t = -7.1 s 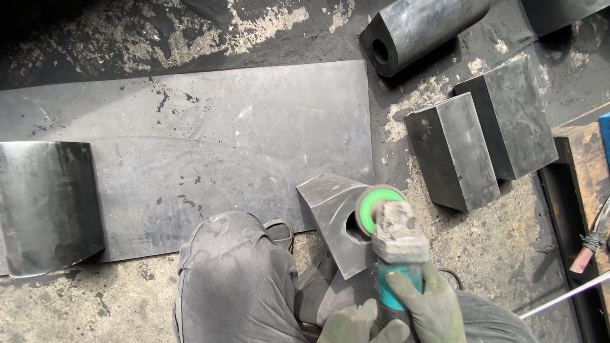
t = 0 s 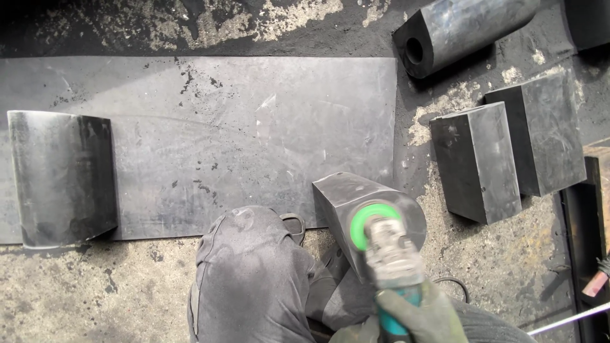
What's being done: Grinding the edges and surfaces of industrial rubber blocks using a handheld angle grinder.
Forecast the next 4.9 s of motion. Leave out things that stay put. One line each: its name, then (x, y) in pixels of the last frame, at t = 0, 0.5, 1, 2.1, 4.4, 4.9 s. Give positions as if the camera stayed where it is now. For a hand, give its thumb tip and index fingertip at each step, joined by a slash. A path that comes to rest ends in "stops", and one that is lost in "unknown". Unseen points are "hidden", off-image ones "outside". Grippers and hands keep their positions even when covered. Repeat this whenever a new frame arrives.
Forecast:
teal angle grinder with green disc: (393, 264) (385, 271) (408, 269) outside (345, 289) (289, 292)
rounded black rubber block with bore hole: (360, 214) (360, 214) (360, 214) (398, 266) (338, 183) (341, 187)
right hand: (386, 289)/(390, 278) (372, 300)/(381, 271) (389, 303)/(391, 291) outside outside/(338, 306) (272, 322)/(288, 287)

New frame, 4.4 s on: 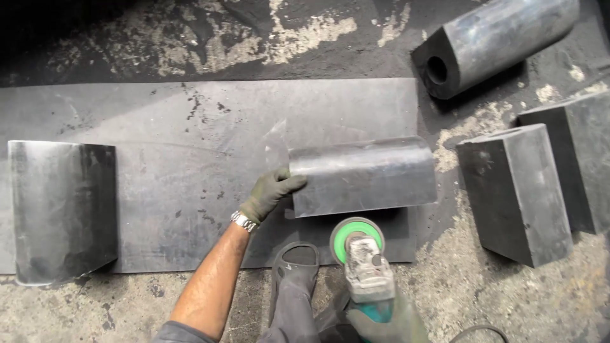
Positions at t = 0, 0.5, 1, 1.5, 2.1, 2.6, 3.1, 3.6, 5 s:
teal angle grinder with green disc: (369, 281) (313, 279) (327, 274) (333, 273) (351, 266) (430, 252) (470, 250) (459, 239) (445, 244)
rounded black rubber block with bore hole: (362, 177) (364, 179) (361, 179) (362, 178) (358, 178) (352, 177) (350, 175) (352, 122) (351, 146)
left hand: (302, 180)/(296, 188) (303, 186)/(288, 197) (302, 184)/(289, 196) (302, 184)/(290, 195) (297, 182)/(290, 191) (294, 176)/(290, 186) (297, 175)/(288, 189) (277, 107)/(303, 114) (313, 92)/(303, 98)
right hand: (351, 336)/(362, 299) (296, 306)/(311, 276) (309, 300)/(326, 275) (317, 301)/(331, 279) (339, 292)/(343, 278) (411, 271)/(406, 268) (452, 263)/(448, 254) (444, 255)/(438, 248) (428, 267)/(429, 246)

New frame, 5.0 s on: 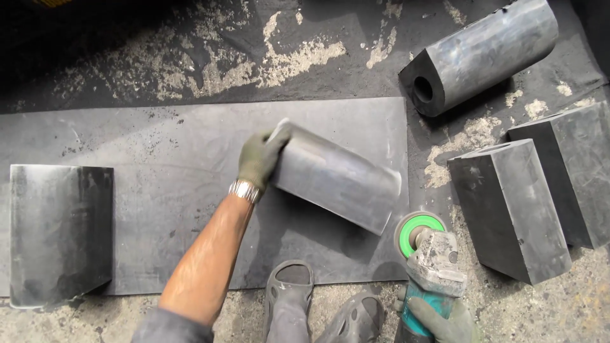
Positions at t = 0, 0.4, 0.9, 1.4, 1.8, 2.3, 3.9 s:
teal angle grinder with green disc: (434, 276) (387, 286) (316, 298) (315, 296) (317, 295) (374, 267) (386, 256)
rounded black rubber block with bore hole: (334, 178) (325, 186) (333, 184) (329, 185) (329, 187) stops
left hand: (289, 132)/(282, 136) (273, 195)/(250, 184) (277, 196)/(258, 176) stops
right hand: (418, 303)/(418, 279) (369, 319)/(378, 294) (301, 325)/(317, 290) (298, 323)/(315, 295) (302, 322)/(318, 294) (356, 293)/(363, 288) (373, 281)/(376, 269)

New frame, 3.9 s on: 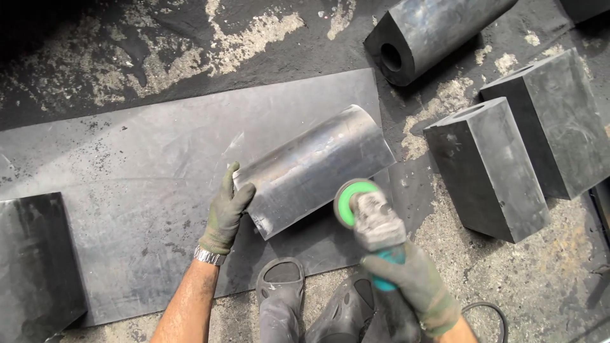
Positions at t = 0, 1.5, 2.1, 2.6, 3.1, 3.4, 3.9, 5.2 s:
teal angle grinder with green disc: (379, 233) hidden hidden (462, 285) outside (403, 336) (385, 328) (357, 314)
rounded black rubber block with bore hole: (315, 171) (314, 188) (335, 185) (344, 237) (336, 307) (335, 223) (327, 213) (333, 213)
left hand: (253, 186)/(235, 163) (337, 218)/(332, 196) (354, 244)/(347, 196) (382, 290)/(355, 249) (389, 279)/(348, 236) (334, 192)/(333, 163) (334, 196)/(339, 164) (333, 170)/(335, 154)

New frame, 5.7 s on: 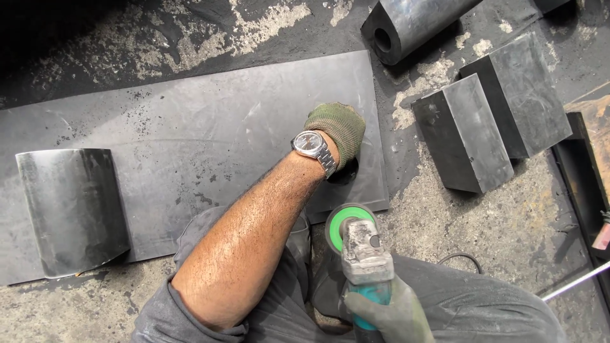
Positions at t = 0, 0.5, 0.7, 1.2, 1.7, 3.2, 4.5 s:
teal angle grinder with green disc: (366, 265) (372, 263) (394, 259) (398, 255) (404, 256) (373, 263) (383, 243)
right hand: (352, 295)/(361, 268) (358, 295)/(365, 273) (377, 295)/(384, 269) (378, 282)/(383, 271) (383, 281)/(387, 272) (353, 295)/(363, 274) (368, 276)/(370, 267)

